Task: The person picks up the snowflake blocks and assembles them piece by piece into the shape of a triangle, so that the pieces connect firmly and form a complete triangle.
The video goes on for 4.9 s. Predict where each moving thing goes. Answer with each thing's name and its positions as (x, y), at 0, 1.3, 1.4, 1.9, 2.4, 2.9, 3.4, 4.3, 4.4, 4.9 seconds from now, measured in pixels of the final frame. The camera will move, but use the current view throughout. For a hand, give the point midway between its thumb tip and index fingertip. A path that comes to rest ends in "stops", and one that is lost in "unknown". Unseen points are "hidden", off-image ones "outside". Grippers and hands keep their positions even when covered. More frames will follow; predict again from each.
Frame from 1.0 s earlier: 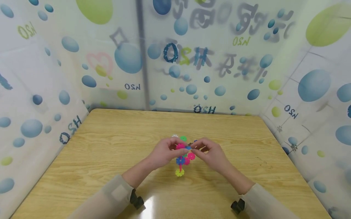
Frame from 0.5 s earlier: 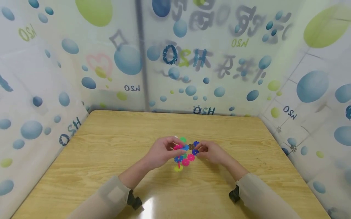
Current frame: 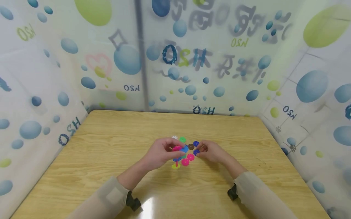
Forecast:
multicolored snowflake block chain: (178, 158) (178, 151) (179, 151) (179, 151) (179, 151) (178, 150) (177, 151) (173, 149) stops
dark blue snowflake block: (196, 152) (193, 149) (193, 150) (191, 151) (190, 150) (191, 152) (190, 151) (185, 149) stops
right hand: (194, 153) (193, 151) (192, 151) (190, 153) (189, 152) (191, 153) (190, 153) (198, 147) (199, 145) (197, 143)

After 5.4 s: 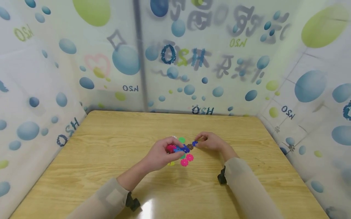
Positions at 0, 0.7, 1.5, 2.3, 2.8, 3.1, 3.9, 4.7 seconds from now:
dark blue snowflake block: (195, 144) (200, 146) (196, 150) (193, 152) (191, 152) (190, 153) (187, 150) (188, 149)
right hand: (193, 143) (197, 146) (194, 148) (192, 150) (189, 151) (188, 152) (185, 150) (190, 153)

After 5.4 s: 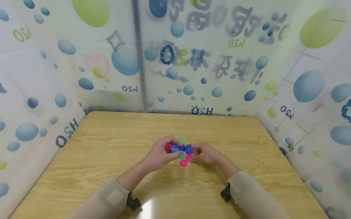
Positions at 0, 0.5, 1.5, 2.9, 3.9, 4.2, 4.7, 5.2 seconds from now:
pink snowflake block: (189, 158) (191, 158) (196, 150) (192, 149) (194, 147) (192, 149) (190, 149) (189, 150)
right hand: (186, 157) (188, 157) (195, 151) (191, 150) (193, 148) (191, 149) stops

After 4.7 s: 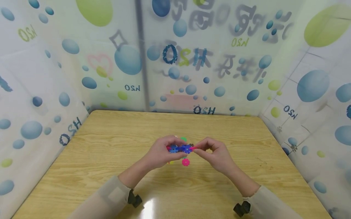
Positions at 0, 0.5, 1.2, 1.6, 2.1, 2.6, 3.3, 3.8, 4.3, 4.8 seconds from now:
right hand: (191, 150) (191, 149) (192, 144) (189, 146) (195, 147) (196, 144) (195, 142) stops

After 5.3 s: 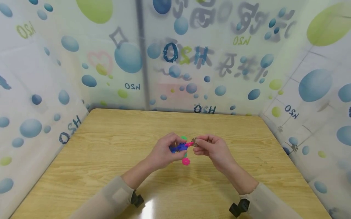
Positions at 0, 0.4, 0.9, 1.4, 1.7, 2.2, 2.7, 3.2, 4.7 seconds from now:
multicolored snowflake block chain: (173, 149) (172, 147) (173, 154) (167, 151) (168, 152) (170, 156) (172, 156) (177, 158) (169, 161)
dark blue snowflake block: (177, 148) (176, 145) (174, 140) (172, 143) (172, 145) (175, 150) (177, 150) hidden (180, 166)
dark blue snowflake block: (183, 147) (182, 144) (180, 137) (178, 140) (177, 141) (181, 146) (182, 146) hidden (184, 170)
pink snowflake block: (190, 144) (188, 140) (186, 134) (182, 131) (183, 134) (187, 140) (188, 139) hidden (190, 172)
brown snowflake block: (195, 142) (195, 138) (193, 129) (187, 125) (188, 130) (192, 136) (192, 135) hidden (193, 175)
left hand: (183, 149) (182, 144) (181, 137) (176, 134) (178, 138) (179, 145) (182, 145) (184, 147) (173, 144)
right hand: (193, 140) (197, 139) (183, 163) (182, 166) (183, 166) (182, 169) (183, 172) (187, 157) (186, 150)

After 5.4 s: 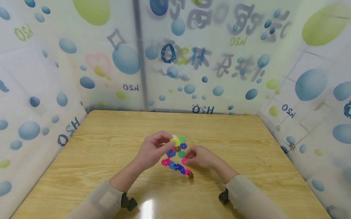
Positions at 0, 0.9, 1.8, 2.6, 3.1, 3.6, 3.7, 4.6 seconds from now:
multicolored snowflake block chain: (168, 162) (172, 167) (174, 164) (176, 164) (177, 162) (175, 163) (174, 163) (172, 163)
dark blue snowflake block: (178, 167) (184, 172) (185, 168) (188, 168) (190, 168) (186, 165) (184, 164) (178, 163)
dark blue snowflake block: (183, 170) (189, 175) (191, 171) (193, 171) (195, 171) (192, 167) (189, 166) (183, 165)
pink snowflake block: (188, 172) (194, 177) (196, 173) (198, 172) (201, 173) (198, 168) (195, 167) (188, 166)
brown snowflake block: (191, 176) (198, 181) (200, 176) (202, 175) (206, 176) (202, 170) (199, 170) (191, 168)
pink snowflake block: (185, 161) (192, 148) (189, 146) (187, 148) (186, 144) (184, 147) (184, 147) (179, 148)
left hand: (171, 143) (175, 144) (176, 145) (177, 147) (176, 144) (180, 148) (180, 148) (176, 149)
right hand: (182, 160) (190, 149) (187, 144) (184, 146) (185, 142) (183, 144) (183, 144) (183, 149)

